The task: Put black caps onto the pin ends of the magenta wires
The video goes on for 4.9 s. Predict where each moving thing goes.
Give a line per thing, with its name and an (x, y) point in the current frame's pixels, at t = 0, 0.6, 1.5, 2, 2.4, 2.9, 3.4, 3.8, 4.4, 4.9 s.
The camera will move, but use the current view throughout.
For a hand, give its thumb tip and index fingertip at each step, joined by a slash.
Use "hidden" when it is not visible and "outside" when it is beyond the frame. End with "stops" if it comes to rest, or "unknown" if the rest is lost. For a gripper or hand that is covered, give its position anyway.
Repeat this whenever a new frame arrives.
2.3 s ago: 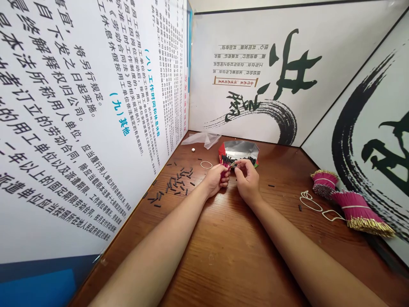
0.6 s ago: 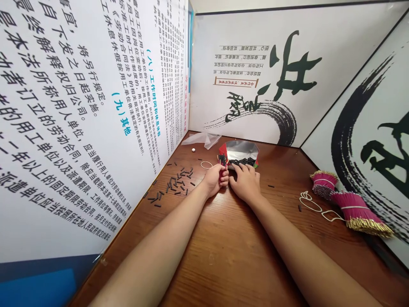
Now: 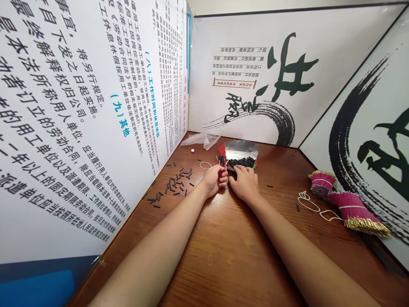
left hand: (226, 170)/(224, 170) (226, 170)/(225, 170) (228, 171)/(225, 170) (231, 171)/(225, 169) (232, 172)/(226, 171) (233, 172)/(227, 170) (234, 172)/(229, 170) (232, 171)/(227, 170) stops
right hand: (232, 176)/(233, 168) (232, 175)/(233, 166) (236, 167)/(232, 166) (239, 166)/(235, 165) (241, 165)/(236, 165) (242, 166)/(236, 166) (239, 167)/(233, 167) (235, 167)/(235, 164) stops

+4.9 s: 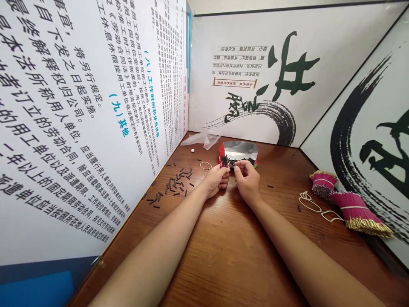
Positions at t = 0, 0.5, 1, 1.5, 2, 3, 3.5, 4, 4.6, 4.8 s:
red and silver foil pouch of black caps: (239, 153) (239, 153) (239, 153) (239, 155) (251, 166) stops
right hand: (235, 167)/(234, 165) (236, 167)/(233, 167) (236, 168)/(233, 166) (236, 172)/(233, 172) (230, 173)/(230, 174) (230, 176)/(227, 176) (230, 176)/(227, 174) (231, 175)/(228, 172) (234, 171)/(229, 167) (236, 170)/(231, 168)

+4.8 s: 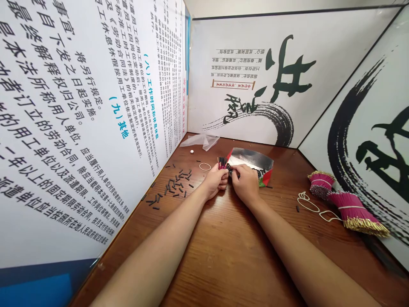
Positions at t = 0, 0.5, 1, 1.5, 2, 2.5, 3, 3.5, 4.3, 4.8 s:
right hand: (235, 170)/(230, 169) (241, 167)/(235, 166) (241, 166)/(234, 165) (242, 166)/(235, 166) (243, 166)/(236, 166) (244, 168)/(237, 170) (238, 168)/(237, 165) stops

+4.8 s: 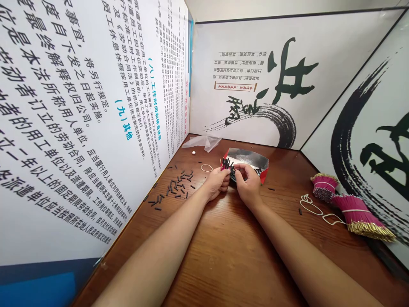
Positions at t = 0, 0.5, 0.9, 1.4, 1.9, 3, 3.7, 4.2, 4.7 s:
left hand: (234, 170)/(227, 172) (234, 170)/(227, 171) (231, 173)/(226, 171) (232, 173)/(227, 170) (232, 175)/(226, 174) (217, 166)/(222, 168) (221, 168)/(222, 170) (223, 168)/(223, 170) (229, 169)/(227, 171)
right hand: (237, 171)/(234, 167) (236, 171)/(233, 167) (235, 171)/(234, 167) (235, 172)/(234, 166) (233, 173)/(229, 164) (229, 179)/(227, 177) (229, 179)/(228, 173) (232, 174)/(228, 170) (238, 170)/(235, 171)

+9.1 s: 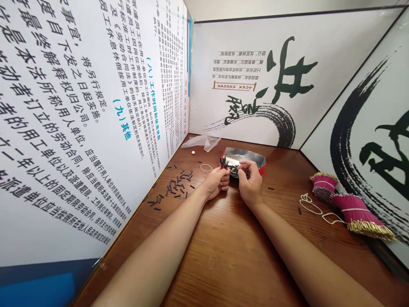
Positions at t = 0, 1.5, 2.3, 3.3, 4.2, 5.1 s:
right hand: (240, 170)/(238, 165) (237, 171)/(235, 167) (232, 171)/(228, 167) (242, 166)/(239, 169) (232, 173)/(232, 175) (231, 171)/(230, 172)

